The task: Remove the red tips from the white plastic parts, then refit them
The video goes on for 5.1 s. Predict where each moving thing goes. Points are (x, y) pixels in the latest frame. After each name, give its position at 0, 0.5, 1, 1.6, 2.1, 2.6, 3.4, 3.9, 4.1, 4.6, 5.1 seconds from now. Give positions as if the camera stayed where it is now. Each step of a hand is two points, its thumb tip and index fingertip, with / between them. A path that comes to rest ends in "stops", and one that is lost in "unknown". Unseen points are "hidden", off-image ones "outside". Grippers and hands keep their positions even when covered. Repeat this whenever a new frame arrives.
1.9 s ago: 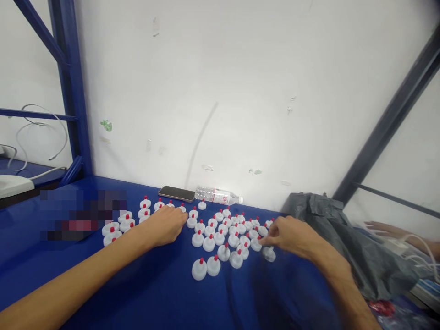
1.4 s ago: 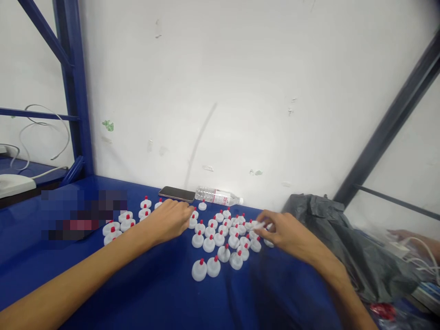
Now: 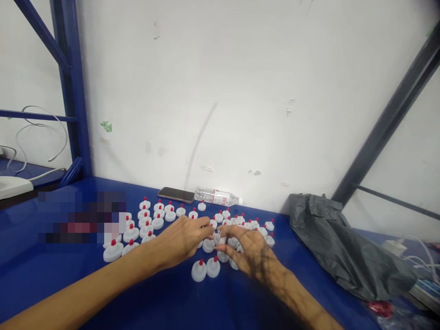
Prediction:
white plastic nozzle cap: (220, 238) (219, 235) (189, 222) (178, 230) (178, 230) (178, 230) hidden hidden hidden hidden hidden
left hand: (197, 234)/(207, 238) (216, 223)/(216, 227) (186, 213)/(181, 222) (178, 187)/(173, 198) (154, 179)/(158, 196) (159, 188)/(169, 193) (173, 194)/(183, 195) (174, 194)/(183, 195) (171, 193)/(180, 193) (170, 193)/(180, 193) (162, 186)/(168, 193)
right hand: (219, 248)/(216, 236) (221, 238)/(220, 225) (278, 199)/(267, 207) (258, 205)/(243, 214) (257, 206)/(241, 214) (253, 206)/(237, 212) unknown

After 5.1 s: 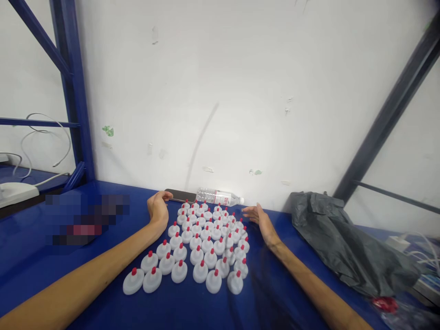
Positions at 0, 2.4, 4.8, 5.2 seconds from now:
left hand: (164, 189)/(170, 195) (151, 178)/(156, 179) (146, 174)/(153, 173) (152, 170)/(159, 171)
right hand: (260, 203)/(244, 212) (256, 204)/(247, 216) (246, 212)/(259, 223) (248, 209)/(250, 208)

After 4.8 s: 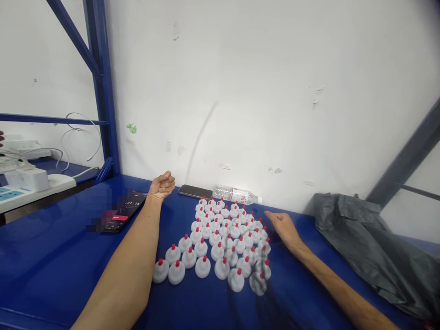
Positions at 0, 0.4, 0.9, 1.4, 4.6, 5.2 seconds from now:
white plastic nozzle cap: hidden hidden hidden hidden (217, 233) (227, 237)
left hand: (165, 169)/(171, 168) (171, 165)/(178, 166) (163, 164)/(183, 165) (165, 164)/(186, 165) (216, 218)/(212, 224) (224, 228)/(221, 232)
right hand: (266, 211)/(279, 223) (268, 208)/(269, 207) (262, 212)/(264, 193) (269, 207)/(264, 205) unknown

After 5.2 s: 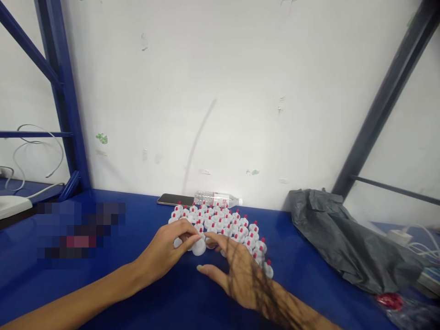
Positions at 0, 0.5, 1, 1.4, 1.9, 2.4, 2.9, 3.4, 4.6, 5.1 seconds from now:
white plastic nozzle cap: (199, 246) (205, 270) (202, 270) (215, 253) (203, 272) (201, 276) (196, 278) stops
white plastic nozzle cap: hidden hidden hidden (179, 244) (179, 244) (179, 247) (198, 259) (201, 268) (208, 265) (201, 267)
white plastic nozzle cap: hidden hidden hidden (188, 243) (188, 243) (188, 243) (188, 243) (188, 243) (188, 243) (199, 247)
small red tip: hidden (197, 263) hidden hidden hidden (173, 255) stops
left hand: (199, 237)/(198, 241) (200, 266)/(198, 268) (210, 259)/(185, 280) (177, 211)/(157, 220) (163, 250)/(149, 247) (183, 242)/(177, 244) (201, 252)/(189, 261) (203, 255)/(182, 271) (180, 238)/(174, 240) (194, 250)/(194, 247)
right hand: (200, 273)/(202, 238) (191, 284)/(191, 267) (188, 286)/(196, 240) (208, 259)/(206, 250) (197, 280)/(200, 274) (202, 272)/(198, 266) (198, 279)/(201, 240) (197, 275)/(201, 264) (210, 262)/(208, 263) (211, 258)/(207, 246)

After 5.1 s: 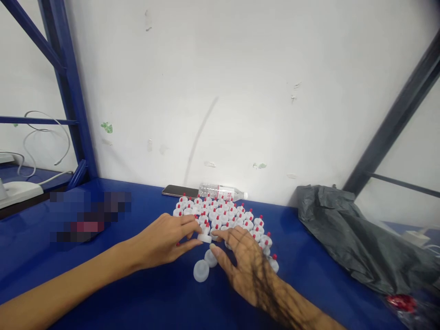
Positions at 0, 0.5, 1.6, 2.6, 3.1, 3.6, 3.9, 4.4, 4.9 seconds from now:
white plastic nozzle cap: (204, 238) (215, 247) (231, 237) (212, 257) stops
white plastic nozzle cap: hidden hidden hidden (230, 242) (226, 244) (223, 236) (219, 238) (214, 252) (230, 236)
small red tip: hidden hidden hidden hidden hidden (220, 230) (213, 237) hidden hidden
left hand: (198, 241)/(198, 238) (208, 263)/(206, 244) (183, 226)/(188, 229) (180, 241)/(190, 245) (178, 243)/(182, 247) (190, 229)/(196, 232) (204, 247)/(207, 234) (202, 249)/(201, 249) (183, 205)/(169, 221)
right hand: (215, 249)/(211, 238) (210, 256)/(215, 243) (224, 238)/(222, 236) (230, 233)/(232, 233) (223, 248)/(224, 240) (223, 240)/(217, 225) (218, 247)/(213, 220) (212, 258)/(206, 241) (225, 238)/(222, 231)

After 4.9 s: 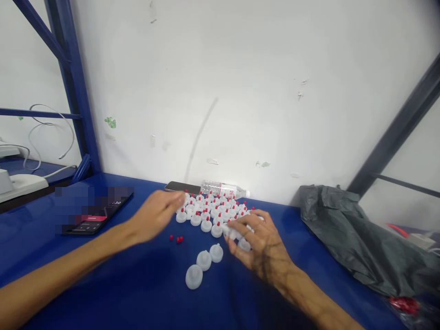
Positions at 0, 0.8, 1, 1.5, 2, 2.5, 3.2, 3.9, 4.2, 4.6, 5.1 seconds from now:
white plastic nozzle cap: (232, 234) (233, 237) (226, 243) (218, 252) stops
white plastic nozzle cap: (217, 230) (217, 230) (217, 230) (217, 230) (217, 230) (214, 247) (218, 239) (226, 238) (226, 239) (222, 242) (222, 242)
small red tip: (219, 224) (219, 224) (219, 224) (219, 224) (219, 224) (205, 239) (198, 237) (192, 236) (188, 234) hidden hidden
left hand: (186, 201)/(172, 216) (189, 231)/(191, 233) (188, 240)/(191, 242) (180, 238)/(181, 242) (186, 221)/(191, 228) (204, 244)/(205, 240) (201, 225)/(184, 238) (192, 239)/(194, 242) (186, 240)/(190, 243) (185, 240)/(187, 244) (194, 225)/(187, 235)
right hand: (228, 235)/(224, 228) (229, 237)/(226, 235) (227, 240)/(226, 240) (220, 243)/(213, 232) (219, 245)/(210, 230) (215, 256)/(209, 252) (224, 246)/(216, 245) (227, 237)/(220, 236) (227, 237)/(222, 239) (224, 243)/(218, 245) (226, 237)/(221, 226)

